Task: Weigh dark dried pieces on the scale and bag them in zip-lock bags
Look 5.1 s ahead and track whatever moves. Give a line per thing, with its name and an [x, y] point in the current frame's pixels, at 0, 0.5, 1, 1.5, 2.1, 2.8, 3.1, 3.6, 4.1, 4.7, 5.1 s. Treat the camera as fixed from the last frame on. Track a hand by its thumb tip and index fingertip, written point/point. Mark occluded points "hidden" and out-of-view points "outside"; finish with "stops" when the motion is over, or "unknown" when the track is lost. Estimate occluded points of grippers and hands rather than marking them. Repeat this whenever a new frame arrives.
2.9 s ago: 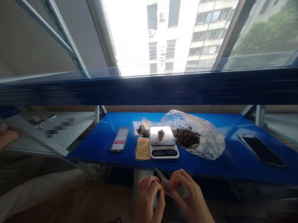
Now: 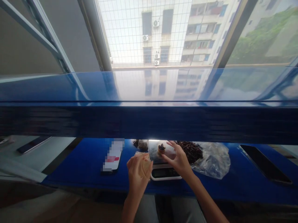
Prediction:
small clear zip-lock bag: [146, 167] [148, 166] [150, 170] [152, 171] [154, 171] [155, 172] [155, 173] stops
small translucent cup: [161, 151] [168, 152] [164, 166] [164, 165] [166, 164] [168, 164] [166, 165] [166, 167] [166, 167] [165, 168] [167, 167]
portion of dark dried pieces: [161, 147] [169, 149] [160, 165] [162, 166] [164, 164] [165, 164] [164, 166] [163, 169] [161, 168] stops
left hand: [149, 162]/[147, 156] [157, 161]/[153, 158] [155, 167]/[156, 160] [162, 172]/[155, 158] [162, 170]/[159, 161] [167, 172]/[159, 160] [164, 169]/[161, 161] [168, 173]/[161, 166] [165, 173]/[159, 163] [164, 174]/[158, 167] [165, 173]/[159, 162]
right hand: [164, 155]/[167, 144] [166, 155]/[169, 143] [163, 173]/[163, 155] [164, 171]/[163, 161] [166, 169]/[165, 159] [169, 165]/[166, 157] [166, 165]/[164, 158] [167, 166]/[163, 157] [167, 168]/[164, 158] [167, 170]/[164, 159] [169, 169]/[166, 158]

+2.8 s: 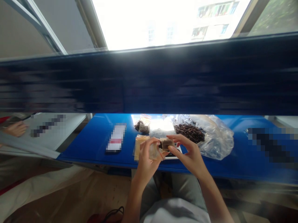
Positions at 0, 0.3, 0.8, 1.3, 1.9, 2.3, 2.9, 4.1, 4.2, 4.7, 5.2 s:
portion of dark dried pieces: [164, 145] [163, 146] [162, 149] [161, 148] [159, 150] [160, 148] [160, 147] [161, 147] [165, 147] [164, 148] [162, 148]

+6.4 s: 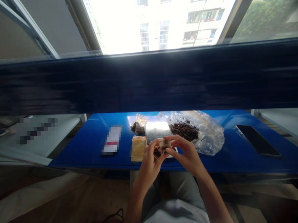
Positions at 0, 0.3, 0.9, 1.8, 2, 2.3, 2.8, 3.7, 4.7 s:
small clear zip-lock bag: [157, 154] [156, 153] [156, 151] [157, 151] [158, 150] [156, 151] [156, 150] [153, 147] [156, 146]
portion of dark dried pieces: [157, 152] [155, 152] [155, 150] [157, 150] [158, 149] [156, 149] [156, 148] [153, 147] [155, 146]
left hand: [164, 153]/[160, 141] [162, 151]/[163, 148] [164, 150]/[160, 146] [164, 148]/[162, 142] [164, 148]/[163, 143] [162, 147]/[159, 146] [164, 147]/[162, 138] [163, 146]/[160, 139] [163, 144]/[159, 139]

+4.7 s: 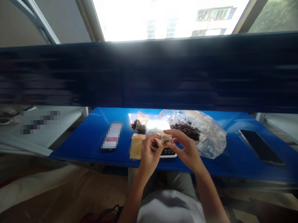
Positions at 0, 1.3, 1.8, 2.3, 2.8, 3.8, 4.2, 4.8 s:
small clear zip-lock bag: [156, 145] [157, 147] [158, 145] [157, 146] [157, 145] [158, 146] [161, 148] [159, 149]
portion of dark dried pieces: [155, 144] [157, 147] [158, 144] [157, 145] [157, 144] [158, 145] [161, 148] [159, 148]
left hand: [163, 144]/[159, 138] [165, 145]/[168, 138] [166, 144]/[164, 139] [166, 145]/[161, 139] [165, 144]/[161, 140] [166, 144]/[160, 142] [170, 147]/[171, 139] [168, 147]/[163, 143]

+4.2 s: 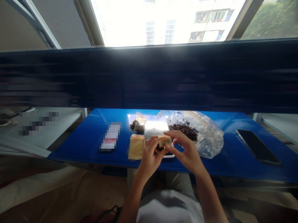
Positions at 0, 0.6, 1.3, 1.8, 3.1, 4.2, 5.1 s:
small clear zip-lock bag: [159, 148] [157, 149] [158, 147] [155, 146] [160, 148] [157, 146] [153, 145]
small translucent cup: [165, 141] [166, 143] [165, 144] [166, 141] [167, 143] [172, 139] [183, 149]
portion of dark dried pieces: [159, 148] [157, 148] [158, 147] [155, 145] [159, 148] [157, 145] [152, 145]
left hand: [168, 147]/[169, 139] [166, 148]/[161, 144] [166, 147]/[165, 142] [163, 145]/[158, 140] [167, 148]/[166, 145] [167, 148]/[154, 134] [164, 143]/[157, 134]
right hand: [166, 145]/[164, 134] [167, 145]/[164, 136] [166, 146]/[163, 136] [167, 144]/[164, 134] [167, 147]/[165, 139] [172, 145]/[172, 131] [179, 155]/[179, 146]

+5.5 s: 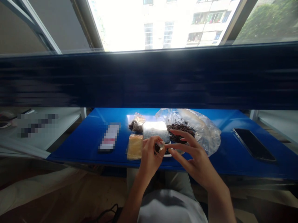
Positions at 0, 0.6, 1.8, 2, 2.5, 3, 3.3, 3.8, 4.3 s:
small clear zip-lock bag: [159, 149] [165, 149] [161, 149] [164, 148] [165, 151] [164, 147] stops
portion of dark dried pieces: [157, 148] hidden [159, 151] [163, 150] [164, 153] [163, 149] stops
left hand: [164, 145]/[162, 142] [164, 150]/[168, 145] [166, 149]/[164, 138] [158, 142]/[158, 143] [156, 141]/[159, 142] [155, 144]/[158, 145] [154, 143]/[157, 143] [156, 142]/[159, 145] [157, 145]/[160, 147]
right hand: [170, 151]/[165, 146] [153, 168]/[154, 158] [165, 148]/[163, 147] [167, 146]/[167, 144] [172, 139]/[172, 142] [172, 138]/[169, 141] [172, 139]/[170, 142] [168, 141]/[166, 144] [168, 143]/[166, 144]

